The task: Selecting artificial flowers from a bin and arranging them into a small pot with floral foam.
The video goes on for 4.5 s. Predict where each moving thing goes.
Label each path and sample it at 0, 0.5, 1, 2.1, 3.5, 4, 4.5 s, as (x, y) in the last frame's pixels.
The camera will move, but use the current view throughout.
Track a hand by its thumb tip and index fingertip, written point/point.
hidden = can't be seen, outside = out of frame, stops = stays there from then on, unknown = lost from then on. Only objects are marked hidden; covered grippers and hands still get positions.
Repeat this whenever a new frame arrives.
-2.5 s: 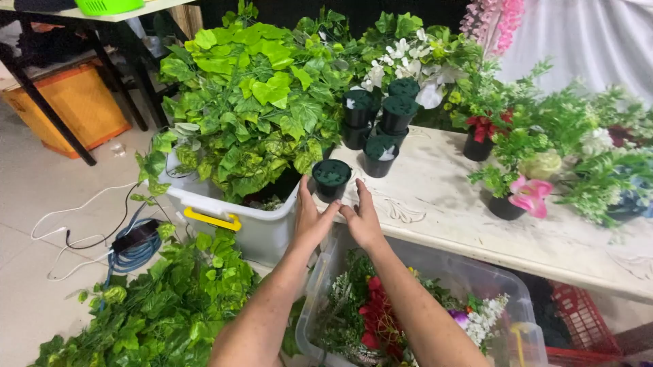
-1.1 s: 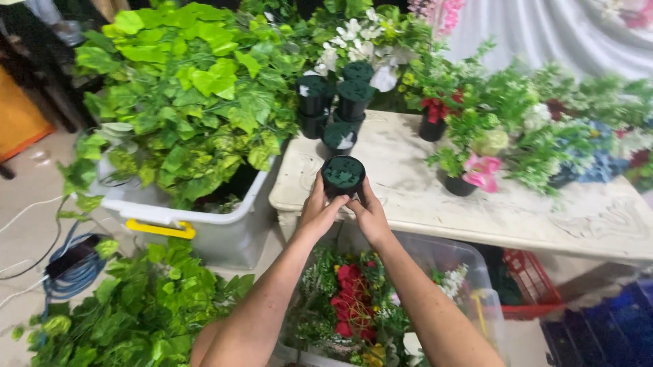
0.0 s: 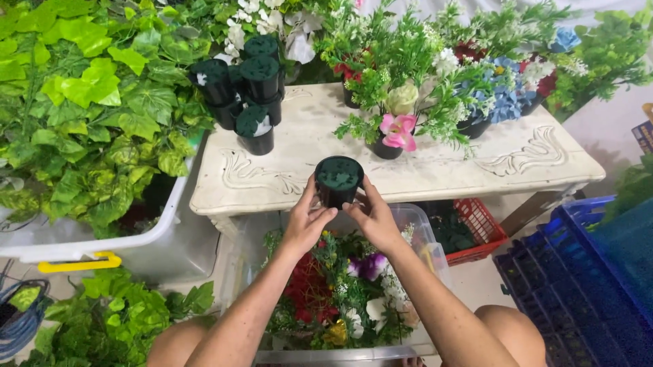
small black pot with green floral foam: (338, 181) (342, 195) (336, 220) (327, 224) (327, 238) (326, 240) (330, 223)
left hand: (339, 208)/(315, 175) (340, 218)/(321, 186) (329, 218)/(320, 207) (329, 229)/(317, 208) (318, 218)/(319, 214) (312, 219)/(315, 219) (325, 230)/(323, 209)
right hand: (342, 206)/(360, 173) (343, 216)/(361, 181) (332, 236)/(349, 194) (333, 221)/(334, 198) (336, 215)/(327, 215) (334, 219)/(325, 218) (328, 229)/(330, 207)

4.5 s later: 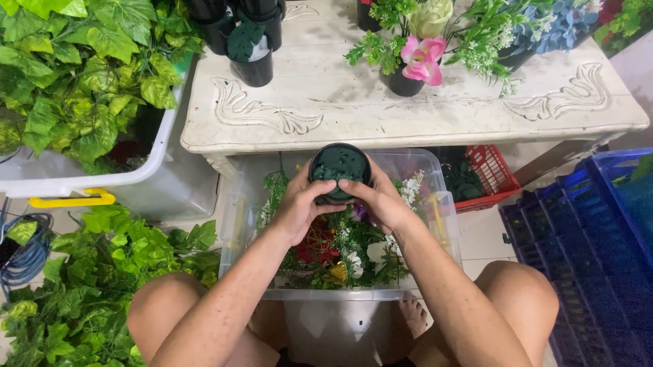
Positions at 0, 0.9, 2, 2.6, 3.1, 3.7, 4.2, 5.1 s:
small black pot with green floral foam: (340, 173) (332, 170) (333, 174) (322, 169) (315, 172) stops
red artificial hydrangea flower: (318, 244) (318, 244) (318, 244) (318, 244) (318, 244) (304, 234) (308, 227) (332, 211)
left hand: (334, 181)/(332, 157) (356, 192)/(334, 148) (330, 165)/(332, 158) (328, 162)/(319, 161) (330, 168)/(311, 159) (327, 167)/(308, 159) stops
right hand: (338, 180)/(340, 154) (356, 156)/(341, 156) (354, 156)/(342, 171) (361, 156)/(343, 163) (323, 217)/(323, 217) (319, 235)/(326, 232) (325, 233)/(326, 225) (347, 214)/(354, 206)

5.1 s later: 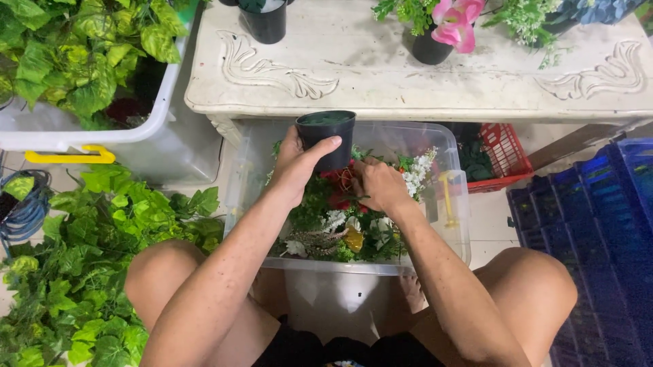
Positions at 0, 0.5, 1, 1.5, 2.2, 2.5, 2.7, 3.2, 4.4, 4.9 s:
small black pot with green floral foam: (326, 139) (327, 139) (327, 137) (328, 138) (328, 138) (329, 138) (328, 136) (334, 137) (352, 144) (355, 144)
red artificial hydrangea flower: (347, 188) (360, 192) (364, 191) (368, 196) (370, 185) (370, 182) (379, 183) (395, 149) (416, 125) (426, 118)
left hand: (342, 139)/(320, 124) (342, 137)/(320, 122) (344, 137)/(322, 122) (347, 138)/(322, 123) (341, 138)/(322, 125) (345, 139)/(320, 123) (345, 137)/(317, 118) (355, 147)/(331, 121) (375, 184)/(353, 116) (373, 184)/(350, 114)
right hand: (356, 190)/(365, 182) (358, 181)/(366, 179) (363, 182)/(369, 174) (356, 166)/(368, 171) (348, 194)/(363, 162) (363, 163)/(366, 155) (392, 159)/(372, 153) (414, 142)/(407, 120) (413, 122)/(417, 99) (411, 116)/(417, 97)

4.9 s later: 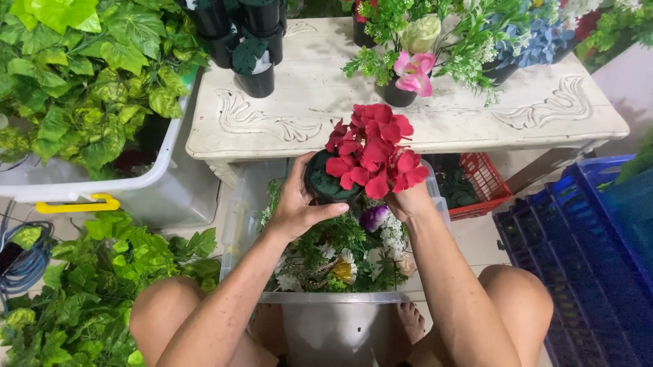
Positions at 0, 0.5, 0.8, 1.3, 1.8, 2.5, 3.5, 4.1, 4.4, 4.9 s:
red artificial hydrangea flower: (374, 151) (393, 132) (392, 128) (384, 126) (378, 124) (353, 136) (347, 142) (343, 143) stops
right hand: (377, 152)/(381, 136) (386, 148)/(391, 136) (385, 146)/(393, 136) (386, 148)/(393, 140) (377, 150)/(389, 133) (350, 160)/(361, 145) (347, 164)/(353, 152) (348, 167)/(349, 160) (351, 168)/(350, 159) (350, 174)/(350, 166)

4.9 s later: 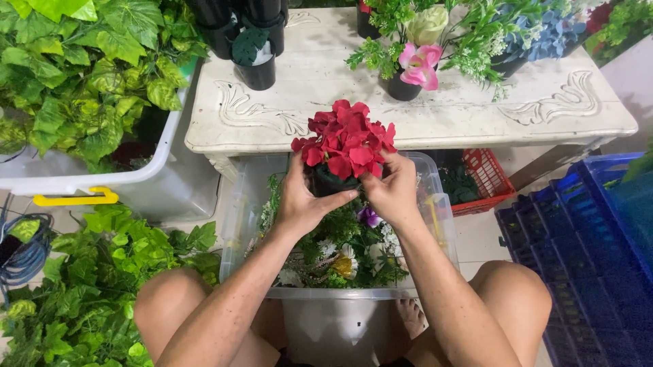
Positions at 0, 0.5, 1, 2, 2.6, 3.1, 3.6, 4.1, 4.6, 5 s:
small black pot with green floral foam: (334, 173) (334, 174) (332, 175) (330, 177) (347, 174) stops
red artificial hydrangea flower: (345, 140) (345, 141) (344, 144) (339, 150) (365, 131) (377, 128) (368, 132) (373, 129) (367, 129) (361, 132)
left hand: (359, 197)/(323, 146) (358, 196)/(326, 148) (357, 196)/(328, 156) (356, 196)/(335, 158) (368, 201)/(333, 149) (368, 206)/(333, 150) (367, 207)/(333, 148) (368, 203)/(333, 148) (370, 209)/(337, 151) (369, 210)/(336, 153)
right hand: (353, 168)/(353, 160) (358, 169)/(354, 160) (359, 172)/(354, 166) (360, 176)/(354, 174) (355, 158)/(367, 153) (365, 155)/(377, 148) (364, 162)/(372, 153) (370, 158)/(375, 145) (362, 154)/(369, 143) (361, 159)/(364, 149)

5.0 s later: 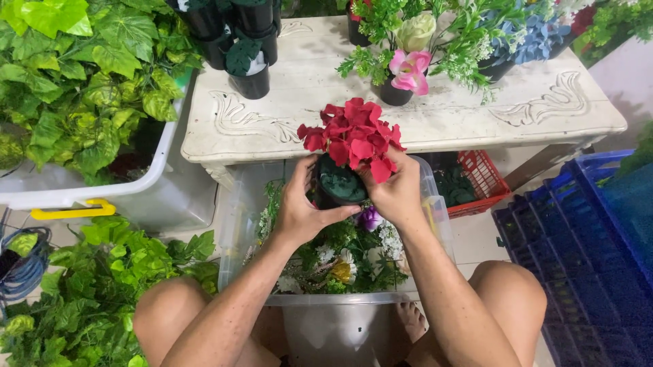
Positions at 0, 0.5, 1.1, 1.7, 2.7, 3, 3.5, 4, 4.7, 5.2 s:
small black pot with green floral foam: (342, 181) (341, 182) (340, 181) (339, 184) (326, 174) (323, 174) (330, 182) (335, 179) (309, 173) (308, 172)
red artificial hydrangea flower: (353, 137) (352, 139) (350, 142) (347, 147) (334, 143) (326, 145) (334, 150) (373, 127) (356, 192) (363, 198)
left hand: (363, 213)/(330, 157) (361, 212)/(328, 158) (360, 209)/(328, 159) (359, 206)/(329, 158) (350, 197)/(311, 147) (346, 196)/(309, 144) (355, 205)/(332, 160) (350, 205)/(327, 166) (331, 191)/(298, 153) (332, 190)/(298, 152)
right hand: (354, 163)/(356, 153) (356, 165)/(353, 167) (359, 165)/(354, 167) (363, 180)/(361, 180) (346, 178)/(358, 138) (366, 167)/(391, 109) (339, 175)/(354, 132) (389, 135)/(397, 125) (363, 198)/(367, 187) (315, 248)/(319, 231)

